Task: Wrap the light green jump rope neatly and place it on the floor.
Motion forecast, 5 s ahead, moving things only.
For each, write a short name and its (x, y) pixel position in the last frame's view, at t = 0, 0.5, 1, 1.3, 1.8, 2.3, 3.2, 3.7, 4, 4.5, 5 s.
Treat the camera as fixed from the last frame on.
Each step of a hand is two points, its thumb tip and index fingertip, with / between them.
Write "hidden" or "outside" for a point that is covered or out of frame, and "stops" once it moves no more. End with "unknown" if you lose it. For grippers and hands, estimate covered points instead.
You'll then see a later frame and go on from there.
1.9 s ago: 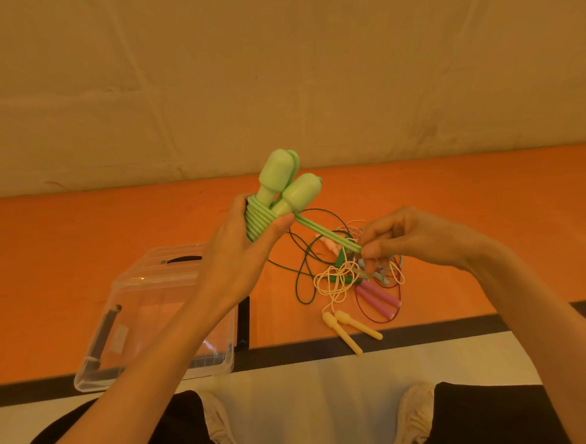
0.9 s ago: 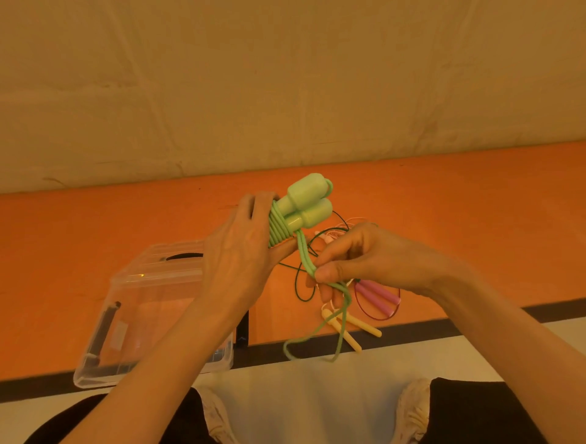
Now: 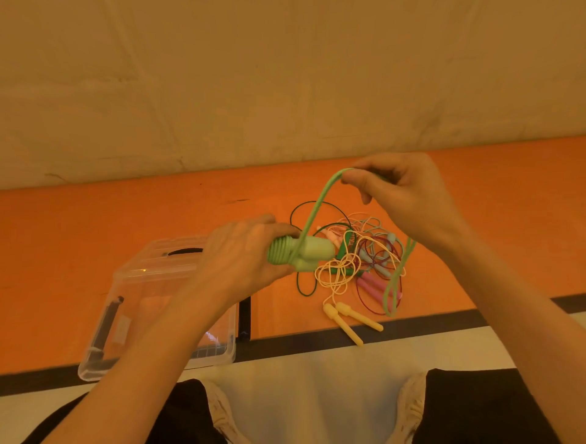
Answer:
light green jump rope: (293, 251) (325, 275) (290, 220) (250, 191) (255, 196) (277, 206) (272, 228) (318, 280) (323, 281) (318, 275) (309, 268)
left hand: (301, 265)/(301, 229) (341, 300)/(328, 254) (317, 239)/(297, 200) (271, 191)/(252, 180) (279, 198)/(259, 183) (294, 220)/(271, 181) (281, 245)/(275, 204) (335, 301)/(324, 264) (340, 304)/(326, 268) (343, 299)/(327, 264) (333, 287)/(320, 263)
right hand: (346, 172)/(340, 184) (339, 188)/(343, 205) (342, 203)/(344, 205) (341, 229)/(335, 231) (330, 285)/(330, 296) (340, 244)/(336, 263) (358, 210)/(356, 208) (342, 184)/(349, 177) (347, 186)/(354, 183) (351, 194)/(356, 200) (363, 164)/(368, 171)

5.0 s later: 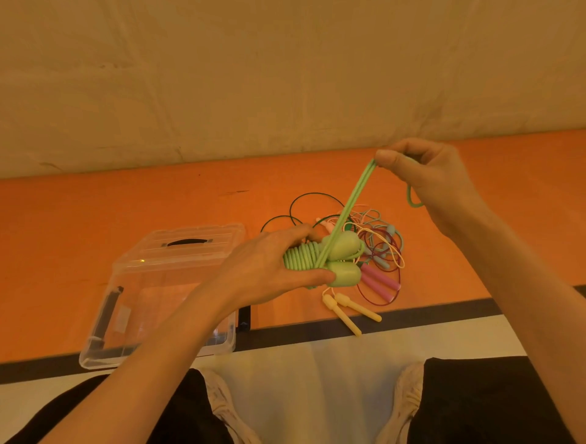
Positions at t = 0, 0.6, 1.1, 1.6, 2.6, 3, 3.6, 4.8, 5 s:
light green jump rope: (311, 257) (339, 270) (290, 204) (271, 201) (293, 215) (287, 210) (277, 202) (243, 191) (250, 196)
left hand: (336, 276)/(323, 252) (362, 295)/(343, 250) (332, 219)/(306, 181) (300, 205)/(273, 184) (325, 221)/(300, 209) unknown
right hand: (368, 152)/(372, 160) (351, 178)/(361, 187) (338, 201)/(344, 216) (319, 226)/(329, 251) (326, 212)/(334, 202) unknown

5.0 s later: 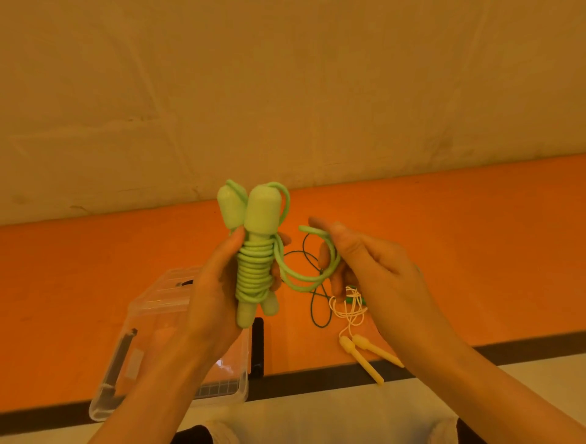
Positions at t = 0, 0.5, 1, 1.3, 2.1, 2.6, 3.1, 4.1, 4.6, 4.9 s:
light green jump rope: (256, 256) (270, 260) (284, 254) (294, 256) (297, 264) (312, 269) (277, 267) (285, 285) (294, 299) (290, 301)
left hand: (246, 233)/(287, 237) (279, 232)/(293, 242) (307, 264)/(286, 231) (313, 275)/(287, 228) (314, 282)/(302, 233) (346, 284)/(324, 244) (267, 236)/(307, 237) (283, 251)/(323, 268) (292, 269)/(313, 302) (287, 273)/(313, 289)
right hand: (336, 232)/(310, 261) (329, 251)/(321, 226) (307, 274)/(303, 259) (334, 252)/(324, 255) (334, 232)/(328, 231) (341, 232)/(334, 229) (343, 239)/(337, 265) (330, 252)/(317, 235) (347, 277)/(341, 268) (350, 270)/(335, 259)

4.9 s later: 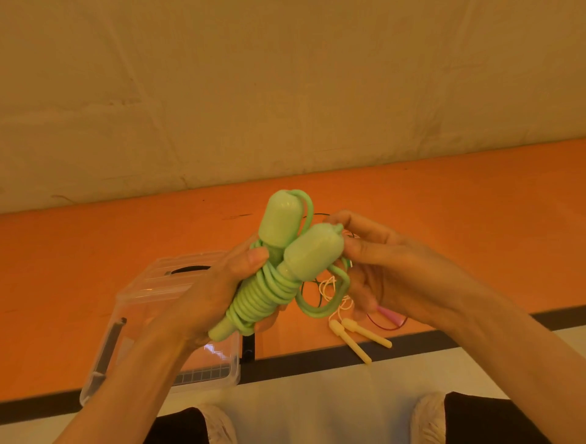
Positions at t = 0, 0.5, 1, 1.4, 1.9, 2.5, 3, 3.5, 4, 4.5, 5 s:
light green jump rope: (273, 279) (288, 292) (296, 271) (297, 286) (302, 290) (301, 288) (314, 303) (305, 310) (305, 316) (308, 319) (312, 320)
left hand: (269, 251)/(297, 268) (302, 285)/(311, 261) (303, 256)/(317, 227) (309, 274)/(320, 252) (311, 276)/(323, 258) (309, 273)/(318, 262) (323, 283)/(343, 265) (313, 287)/(338, 275) (325, 291)/(340, 279) (321, 293)/(347, 284) (331, 305)/(337, 290)
right hand: (333, 247)/(318, 237) (338, 278)/(318, 268) (349, 203)/(349, 213) (358, 193)/(352, 206) (350, 221)/(332, 201) (335, 249)/(349, 237) (341, 263)/(339, 247) (352, 266)/(347, 264) (342, 275)/(338, 267) (355, 288)/(361, 279) (359, 293)/(354, 285)

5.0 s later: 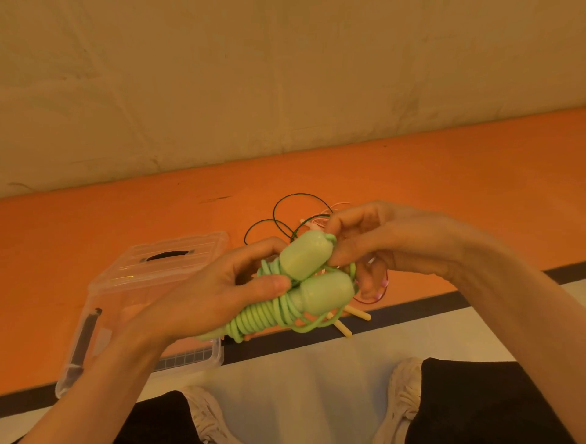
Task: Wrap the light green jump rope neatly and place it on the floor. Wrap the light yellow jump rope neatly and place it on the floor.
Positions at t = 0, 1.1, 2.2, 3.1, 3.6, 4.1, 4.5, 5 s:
light green jump rope: (279, 298) (289, 253) (288, 274) (283, 305) (291, 308) (282, 304) (280, 316) (261, 321)
left hand: (297, 280)/(307, 266) (308, 273)/(315, 230) (329, 280)/(330, 266) (270, 284)/(287, 279) (288, 290)/(288, 283) (280, 286)/(281, 280) (269, 302)/(270, 297) (253, 317)/(250, 307)
right hand: (327, 267)/(323, 260) (368, 176)/(368, 176) (362, 140)/(362, 123) (280, 224)/(282, 230) (284, 215)/(283, 218) (285, 296)/(284, 286) (282, 307)/(284, 304) (265, 317)/(266, 308)

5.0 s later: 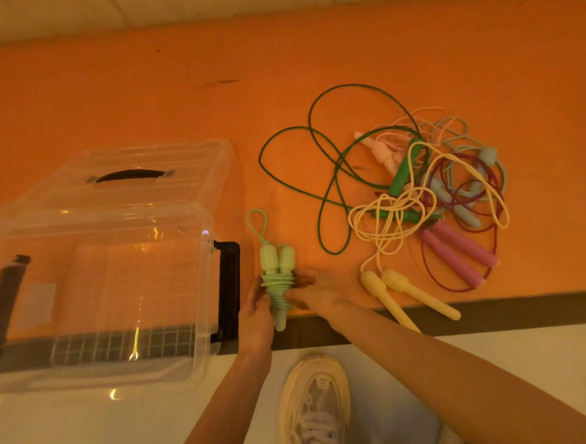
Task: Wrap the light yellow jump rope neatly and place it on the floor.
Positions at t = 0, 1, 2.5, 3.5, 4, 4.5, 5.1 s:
light yellow jump rope: (385, 252) (385, 252) (407, 277) hidden hidden hidden hidden
left hand: (267, 292)/(263, 274) (307, 325)/(291, 288) (378, 302)/(380, 311) unknown
right hand: (286, 297)/(287, 279) (349, 293)/(345, 284) (398, 320)/(397, 318) unknown

